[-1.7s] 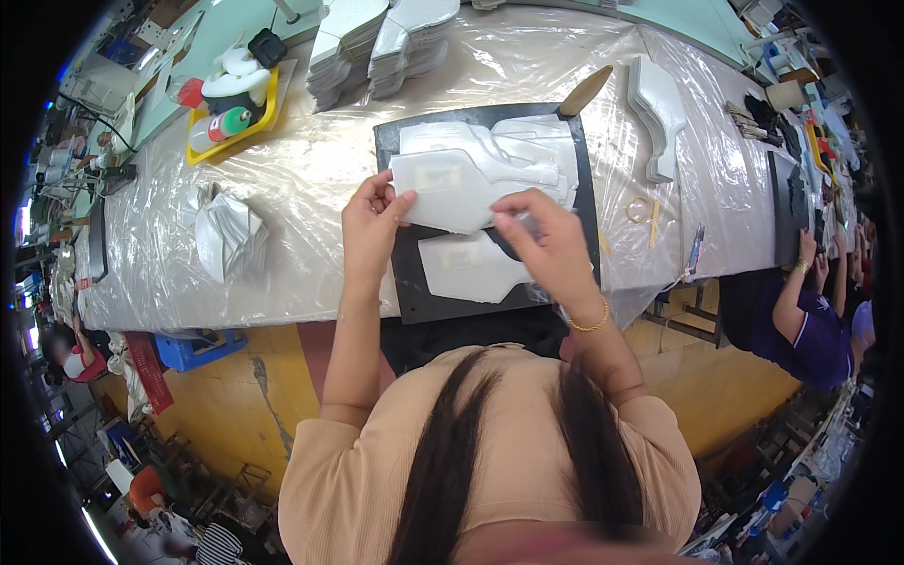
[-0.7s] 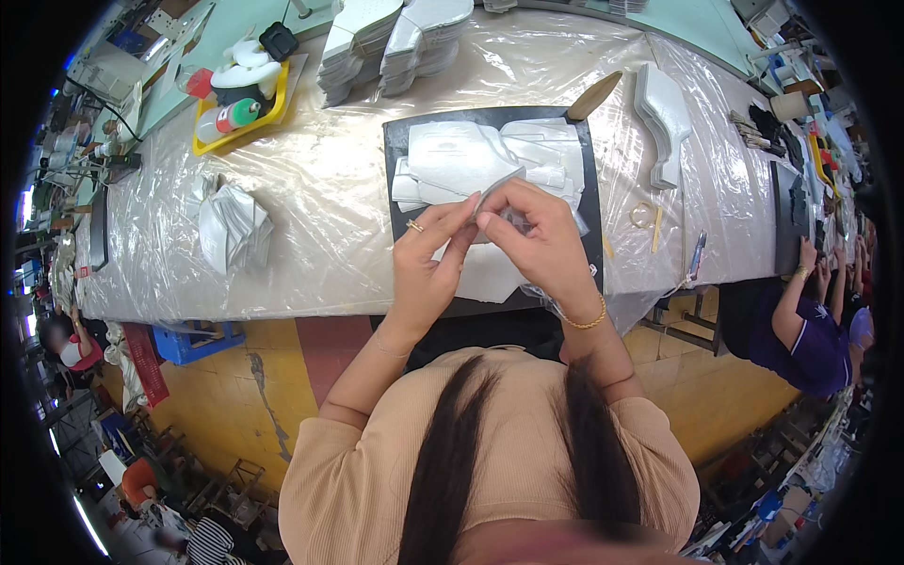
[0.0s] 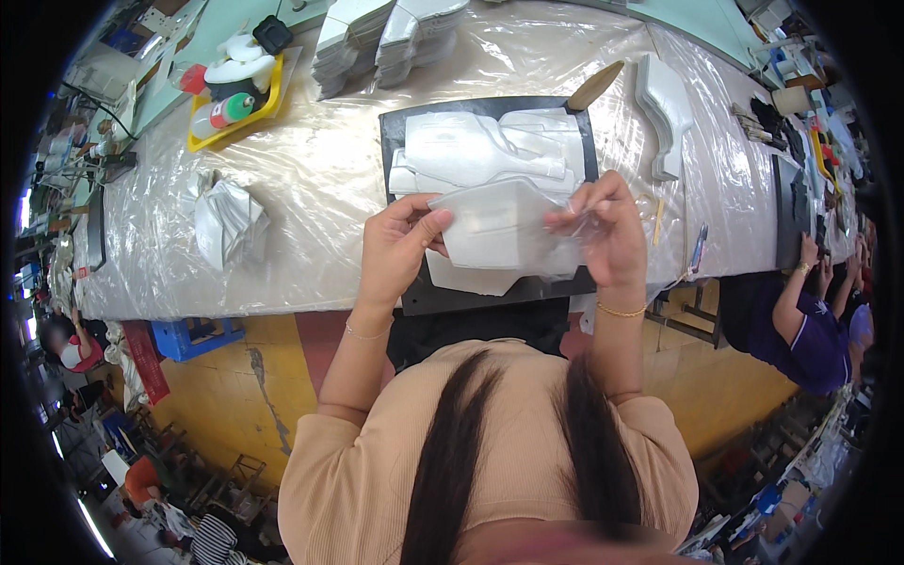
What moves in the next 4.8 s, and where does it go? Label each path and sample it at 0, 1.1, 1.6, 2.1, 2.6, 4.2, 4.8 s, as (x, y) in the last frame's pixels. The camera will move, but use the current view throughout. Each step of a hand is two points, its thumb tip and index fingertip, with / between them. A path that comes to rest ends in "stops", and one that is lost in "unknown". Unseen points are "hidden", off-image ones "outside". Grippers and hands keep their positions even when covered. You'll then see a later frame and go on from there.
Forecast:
white shoe upper panel: (501, 226) (484, 266) stops
white shoe upper panel: (465, 150) (467, 152) (485, 171) (514, 179) (507, 193) (502, 208) (490, 192)
bunch of clear plastic film: (575, 240) (616, 250) (518, 202) (525, 213) (526, 215) (527, 230) (568, 207)
left hand: (445, 210)/(448, 199) (423, 161)/(392, 149) (451, 188)/(445, 163) (474, 212)/(485, 191) (475, 219)/(478, 194) (484, 224)/(483, 201) (422, 200)/(424, 182)
right hand: (596, 204)/(597, 209) (653, 177)/(644, 183) (487, 198)/(488, 186) (491, 207)/(499, 204) (492, 211)/(496, 210) (500, 226)/(502, 225) (553, 195)/(559, 187)

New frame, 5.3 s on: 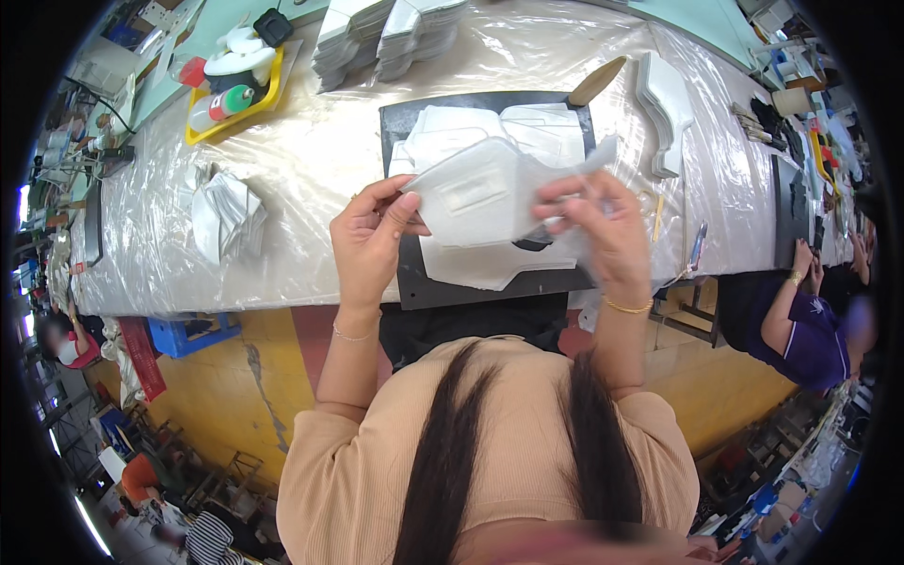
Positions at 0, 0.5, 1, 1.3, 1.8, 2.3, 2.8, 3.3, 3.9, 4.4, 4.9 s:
white shoe upper panel: (487, 194) (482, 233) (483, 250) (492, 254) (492, 254) (492, 254) (492, 254) (492, 254) hidden hidden hidden
white shoe upper panel: (452, 130) (452, 130) (452, 130) (452, 130) (475, 160) (517, 166) (518, 175) (503, 190) (509, 259) (482, 249) (490, 256)
white shoe upper panel: hidden hidden hidden hidden hidden (467, 132) (467, 132) (467, 132) (467, 132) (467, 132) (480, 150)
bunch of clear plastic film: (579, 219) (748, 265) (721, 247) (703, 247) (546, 215) (550, 209) (546, 204) (602, 226) (742, 283) (750, 289) (679, 216)
left hand: (411, 197)/(413, 178) (408, 216)/(411, 201) (423, 237)/(421, 224) (430, 191)/(402, 163) (450, 168)/(439, 138) (482, 196)/(511, 162) (499, 210)/(505, 172) (437, 179)/(444, 168) (447, 237)/(451, 234) (427, 230)/(425, 228) (448, 151)/(418, 133)
right hand: (568, 201)/(577, 206) (777, 261)/(778, 255) (756, 222)/(751, 225) (720, 201)/(723, 202) (522, 197)/(520, 183) (509, 190)/(515, 186) (513, 198)/(521, 198) (621, 186)/(617, 186) (786, 272)/(779, 275) (795, 286)/(785, 282) (670, 182)/(682, 171)

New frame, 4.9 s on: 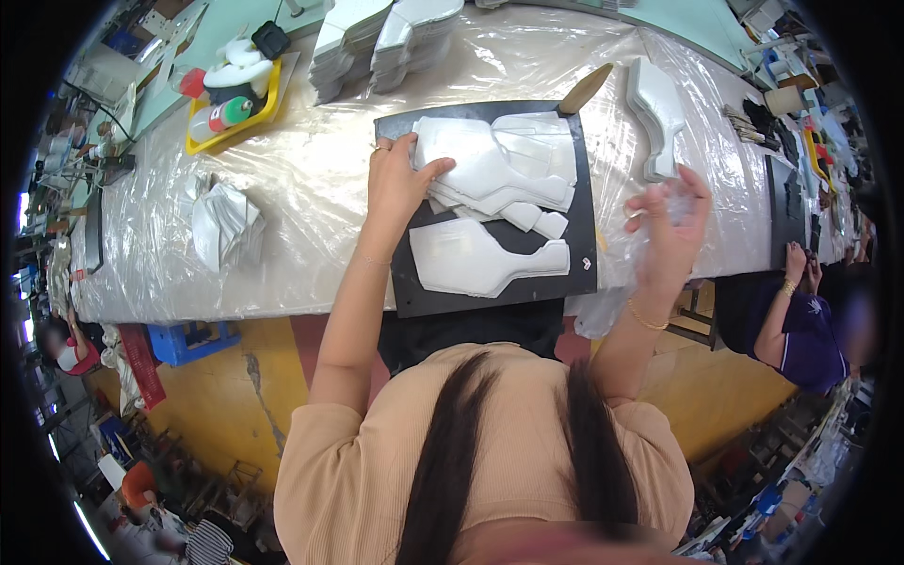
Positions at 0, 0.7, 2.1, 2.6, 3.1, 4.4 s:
white shoe upper panel: (470, 160) (520, 169) (502, 220) (464, 248) (473, 253) (473, 253)
white shoe upper panel: hidden hidden (465, 164) (465, 164) (465, 164) (516, 181)
bunch of clear plastic film: (670, 219) (536, 216) (605, 255) (745, 307) (698, 260) (552, 217)
left hand: (441, 161)/(413, 144) (481, 204)/(501, 171) (433, 208)/(438, 193) (416, 234)/(417, 231) (424, 194)/(394, 173) (487, 213)/(515, 180)
right hand: (659, 186)/(671, 174) (501, 194)/(502, 192) (630, 205)/(627, 209) (786, 291)/(781, 286) (733, 220)/(725, 214) (515, 199)/(518, 196)

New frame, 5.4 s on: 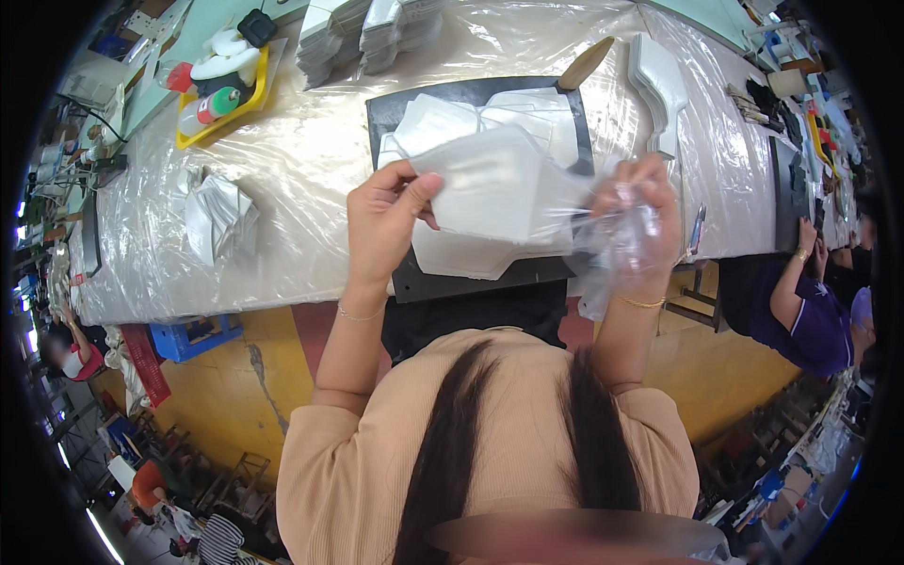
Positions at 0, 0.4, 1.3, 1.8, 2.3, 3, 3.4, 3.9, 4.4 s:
white shoe upper panel: (494, 188) (491, 237) (479, 240) (479, 240) (479, 240) (479, 240) (479, 240) hidden hidden
white shoe upper panel: (438, 123) (438, 123) (454, 144) (512, 112) (510, 112) (509, 147) (512, 187) (466, 231) (477, 254)
white shoe upper panel: hidden hidden hidden hidden hidden (440, 123) (440, 123) (440, 123) (455, 141)
bunch of clear plastic film: (619, 237) (741, 275) (642, 237) (551, 184) (562, 185) (550, 219) (618, 237) (759, 293) (659, 231)
left hand: (428, 174)/(431, 169) (422, 217)/(424, 219) (427, 128)/(402, 107) (476, 159)/(491, 122) (472, 169)/(513, 138) (468, 164)/(474, 142) (439, 175)/(443, 158) (411, 216)/(413, 217) (424, 140)/(391, 117)
right hand: (650, 190)/(642, 189) (783, 254)/(779, 257) (648, 162)/(653, 162) (499, 154)/(500, 145) (509, 166)/(514, 166) (526, 186)/(525, 187) (649, 168)/(644, 173) (803, 281)/(800, 269) (693, 167)/(687, 177)

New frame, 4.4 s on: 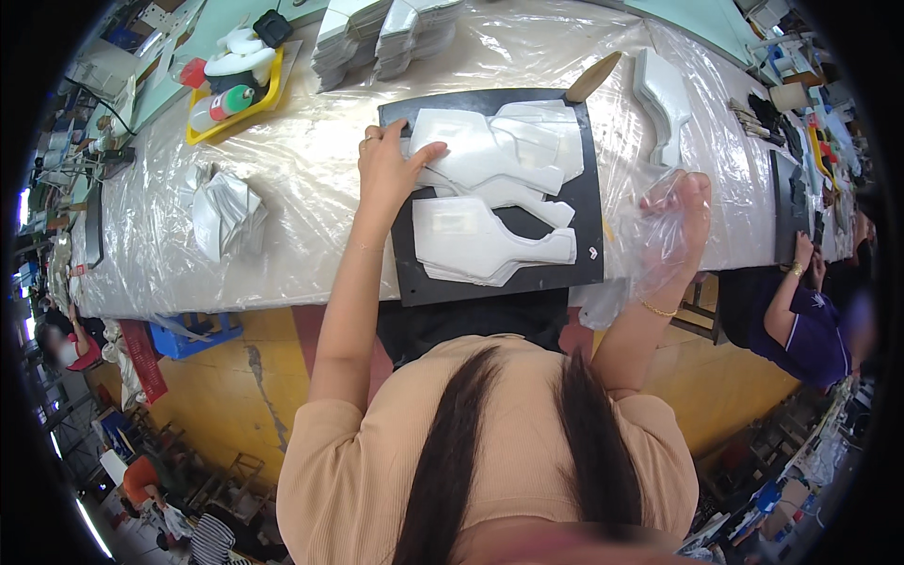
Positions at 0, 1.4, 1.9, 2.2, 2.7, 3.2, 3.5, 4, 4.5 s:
white shoe upper panel: (466, 148) (535, 153) (535, 169) (518, 193) (532, 192) (479, 198) (481, 230) (491, 250) (491, 250)
white shoe upper panel: hidden (482, 140) (482, 140) (482, 140) (482, 140) (482, 140) (482, 140) (482, 140) (500, 149)
bunch of clear plastic film: (661, 240) (559, 208) (555, 210) (559, 225) (589, 252) (721, 276) (744, 308) (698, 259) (612, 233)
left hand: (433, 147)/(402, 123) (494, 196)/(523, 162) (506, 200)/(509, 173) (487, 183)/(489, 167) (466, 176)/(469, 157) (371, 170)/(370, 150) (401, 199)/(401, 182) (434, 170)/(410, 148) (471, 139)/(458, 107)
right hand: (695, 178)/(689, 188) (520, 182)/(523, 182) (518, 192)/(522, 192) (530, 210)/(535, 212) (611, 183)/(605, 187) (774, 249)/(771, 252) (797, 286)/(788, 297) (748, 209)/(739, 205) (599, 184)/(602, 177)

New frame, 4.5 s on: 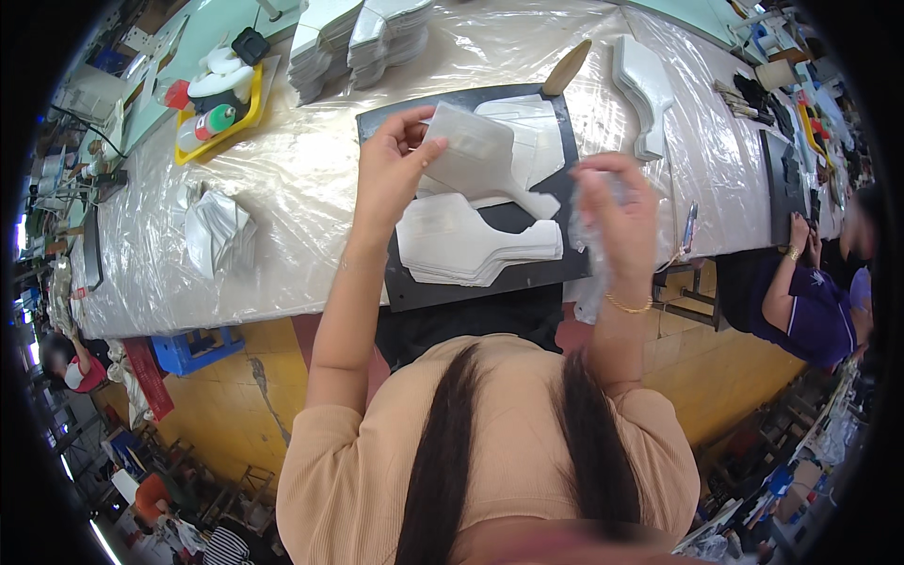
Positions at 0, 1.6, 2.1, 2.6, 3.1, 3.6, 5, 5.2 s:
white shoe upper panel: (470, 150) (494, 167) (476, 168) (481, 168) (483, 180) (436, 169) (456, 242) (456, 242)
bunch of clear plastic film: (593, 226) (533, 210) (534, 212) (523, 211) (530, 215) (599, 241) (692, 163) (679, 144)
left hand: (446, 141)/(432, 111) (484, 203)/(483, 177) (440, 160)/(445, 145) (462, 184)/(467, 172) (456, 187)/(458, 178) (336, 159)/(337, 154) (425, 227)/(400, 193) (426, 227)/(401, 195)
right hand: (577, 177)/(580, 169) (486, 203)/(488, 197) (499, 203)/(509, 199) (474, 192)/(495, 188) (481, 190)/(501, 193) (647, 194)/(655, 208) (686, 136)/(704, 126) (662, 100)/(688, 91)

